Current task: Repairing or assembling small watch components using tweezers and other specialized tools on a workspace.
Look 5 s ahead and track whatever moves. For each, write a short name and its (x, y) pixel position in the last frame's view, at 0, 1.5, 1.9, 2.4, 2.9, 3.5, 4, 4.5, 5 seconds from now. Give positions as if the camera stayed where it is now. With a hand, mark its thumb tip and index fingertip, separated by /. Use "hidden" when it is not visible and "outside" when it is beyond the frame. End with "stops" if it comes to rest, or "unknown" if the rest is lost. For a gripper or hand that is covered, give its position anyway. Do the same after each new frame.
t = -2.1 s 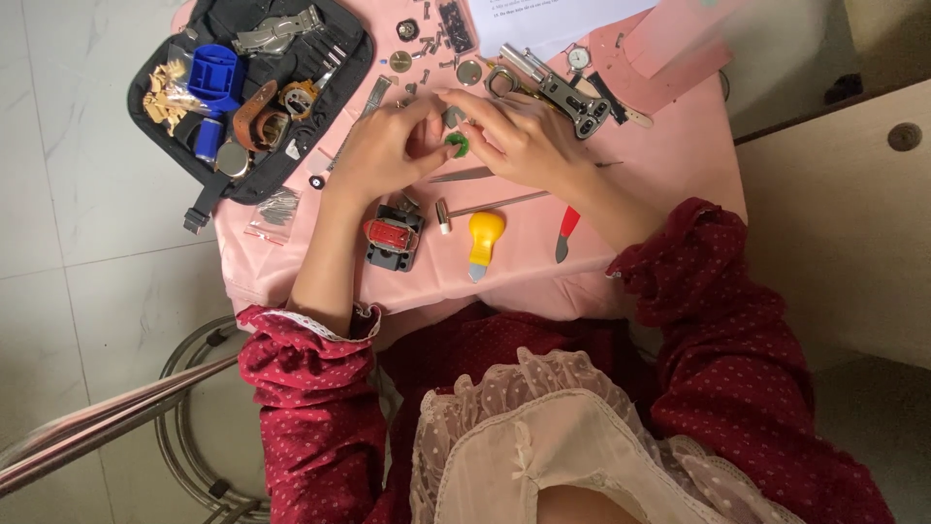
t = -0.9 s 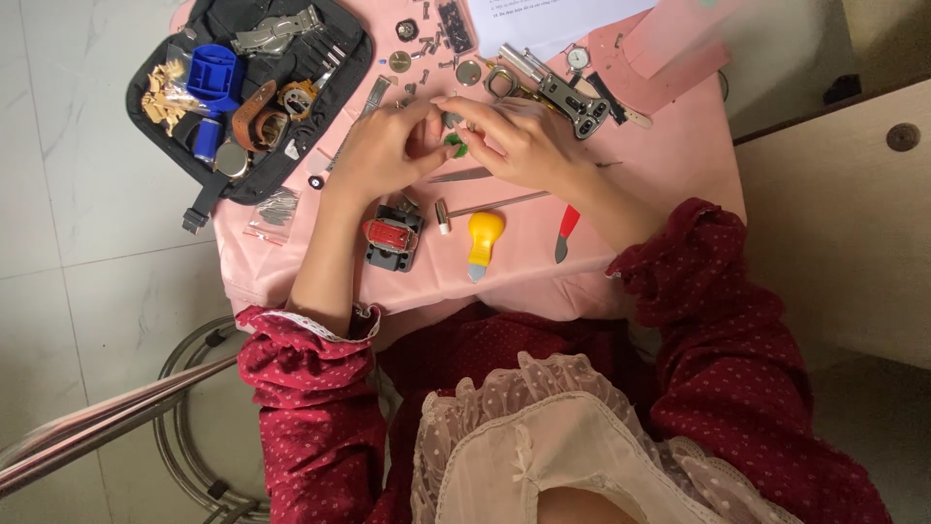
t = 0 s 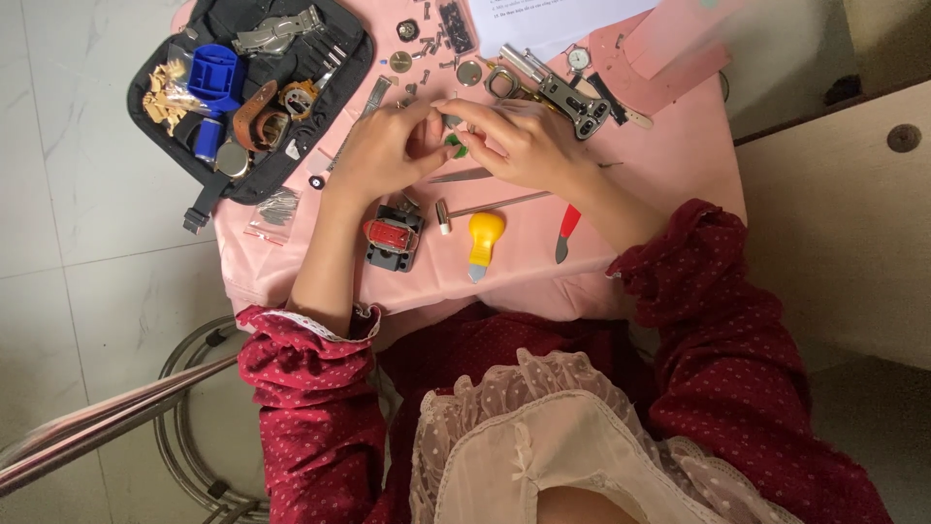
left hand: (445, 153)/(424, 141) (445, 153)/(430, 133) (444, 154)/(423, 139) (446, 153)/(427, 135) (442, 154)/(437, 121) (443, 152)/(427, 137) stops

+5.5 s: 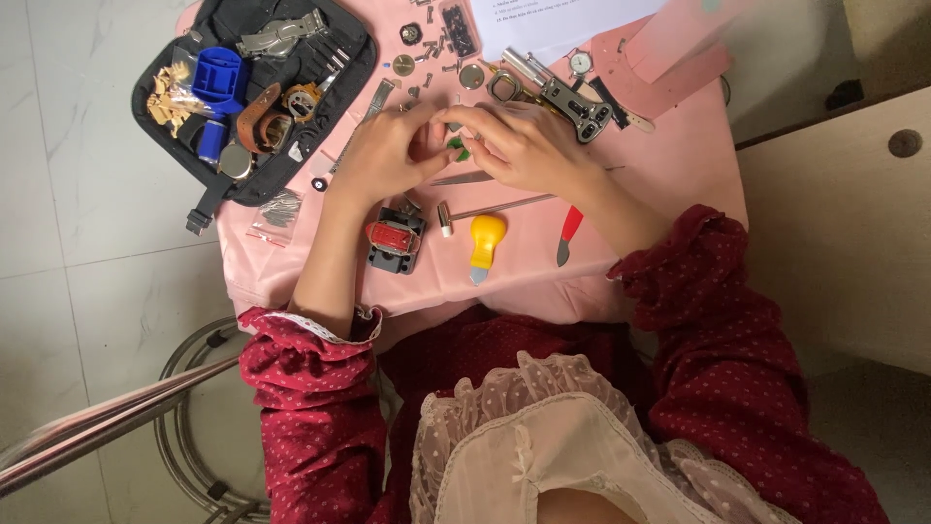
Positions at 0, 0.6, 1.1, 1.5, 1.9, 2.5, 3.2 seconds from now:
small silver precision screwdriver: hidden hidden (488, 119) (485, 122) (494, 140) (494, 143) (506, 144)
right hand: (470, 130)/(446, 116) (472, 126)/(450, 111) (497, 89)/(475, 72) (485, 101)/(484, 111) (497, 146)/(497, 142) (496, 147)/(496, 137) unknown

